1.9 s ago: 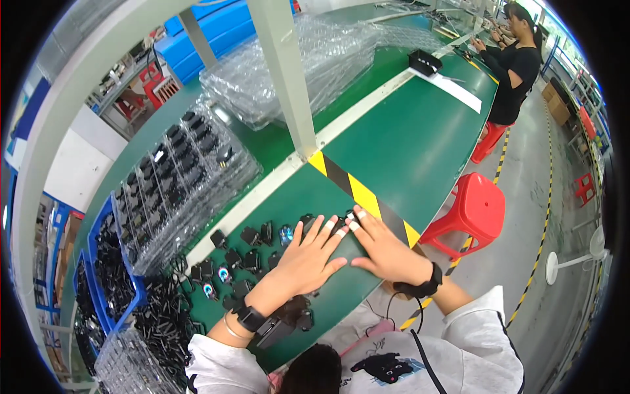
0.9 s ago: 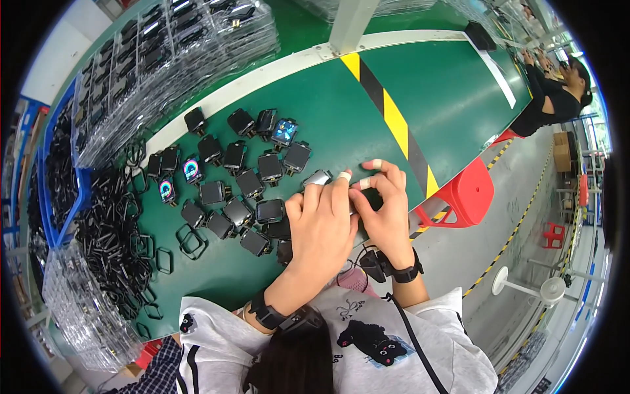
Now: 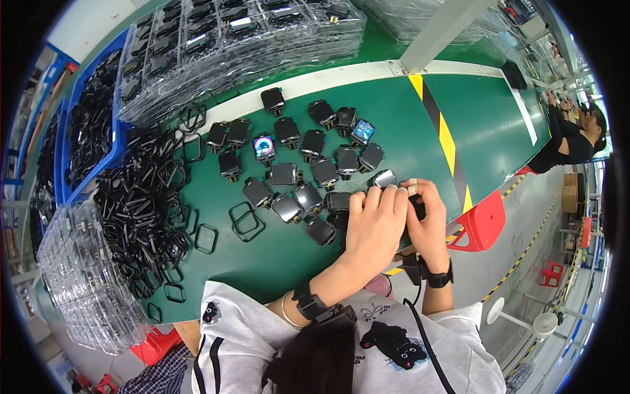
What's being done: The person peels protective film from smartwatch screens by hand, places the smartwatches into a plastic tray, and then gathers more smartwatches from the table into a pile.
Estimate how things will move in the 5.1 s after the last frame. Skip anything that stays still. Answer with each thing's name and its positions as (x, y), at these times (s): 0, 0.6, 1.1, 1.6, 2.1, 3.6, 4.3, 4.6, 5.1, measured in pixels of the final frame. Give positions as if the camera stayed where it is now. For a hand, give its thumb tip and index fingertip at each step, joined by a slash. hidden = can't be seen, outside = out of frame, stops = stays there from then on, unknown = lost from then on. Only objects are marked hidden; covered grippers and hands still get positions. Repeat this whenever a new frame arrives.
smartwatch with round colourful logo: (416, 206) (389, 209) stops
bunch of black smartwatches: hidden (332, 26) (313, 3) outside outside (419, 117) (414, 151) (415, 163) (415, 161)
bunch of black smartwatches: hidden hidden (290, 10) outside outside (364, 47) (398, 121) (394, 122) (396, 134)
left hand: (396, 219)/(399, 193) (297, 26)/(300, 19) (281, 16)/(289, 3) outside outside (371, 52)/(373, 32) (397, 139)/(413, 122) (395, 152)/(410, 122) (385, 160)/(407, 112)
right hand: (405, 202)/(409, 192) (345, 26)/(324, 18) (328, 7)/outside outside outside (419, 123)/(422, 107) (420, 167)/(420, 150) (413, 181)/(416, 163) (401, 221)/(406, 170)

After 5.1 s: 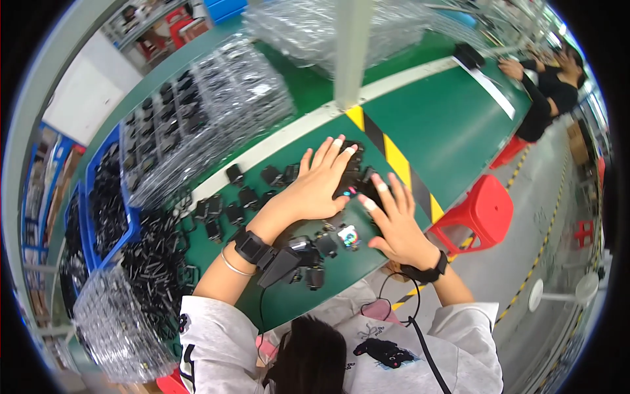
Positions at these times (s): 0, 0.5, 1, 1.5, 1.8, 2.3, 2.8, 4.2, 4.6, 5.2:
bunch of black smartwatches: (370, 187) (340, 176) (340, 176) (340, 176) (340, 176) (340, 176) (340, 176) (340, 176) hidden hidden
bunch of black smartwatches: hidden (203, 122) (200, 114) (195, 97) (192, 87) (191, 77) (184, 59) (389, 186) stops
bunch of black smartwatches: hidden (182, 138) (189, 117) (188, 106) (182, 101) (181, 89) (169, 91) (328, 142) (323, 146) (323, 146)
left hand: (342, 195)/(348, 146) (178, 146)/(178, 132) (184, 126)/(181, 115) (183, 120)/(180, 104) (183, 110)/(175, 95) (179, 93)/(174, 87) (168, 91)/(163, 86) (341, 187)/(338, 154) (346, 253)/(342, 220) (331, 232)/(332, 198)
right hand: (362, 247)/(362, 199) (213, 134)/(205, 123) (202, 110)/(187, 112) (195, 92)/(183, 95) (196, 85)/(183, 86) (190, 75)/(179, 75) (184, 63)/(175, 52) (379, 230)/(389, 192) (356, 231)/(362, 223) (352, 215)/(354, 207)

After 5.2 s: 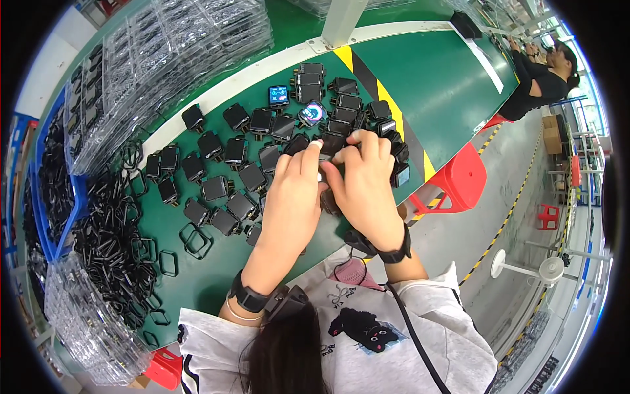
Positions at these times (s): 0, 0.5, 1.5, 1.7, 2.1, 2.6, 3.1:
smartwatch with light blue screen: hidden hidden (315, 202) (315, 208) (304, 215) (308, 212) (313, 208)
left hand: (313, 186)/(318, 145) (319, 211)/(302, 165) (311, 225)/(300, 182) (315, 225)/(300, 187) (297, 236)/(263, 201) (290, 225)/(263, 184) (291, 232)/(246, 197)
right hand: (339, 166)/(342, 157) (346, 177)/(344, 168) (321, 220)/(320, 209) (336, 201)/(339, 199) (316, 210)/(297, 203) (306, 213)/(303, 209) (320, 184)/(309, 181)

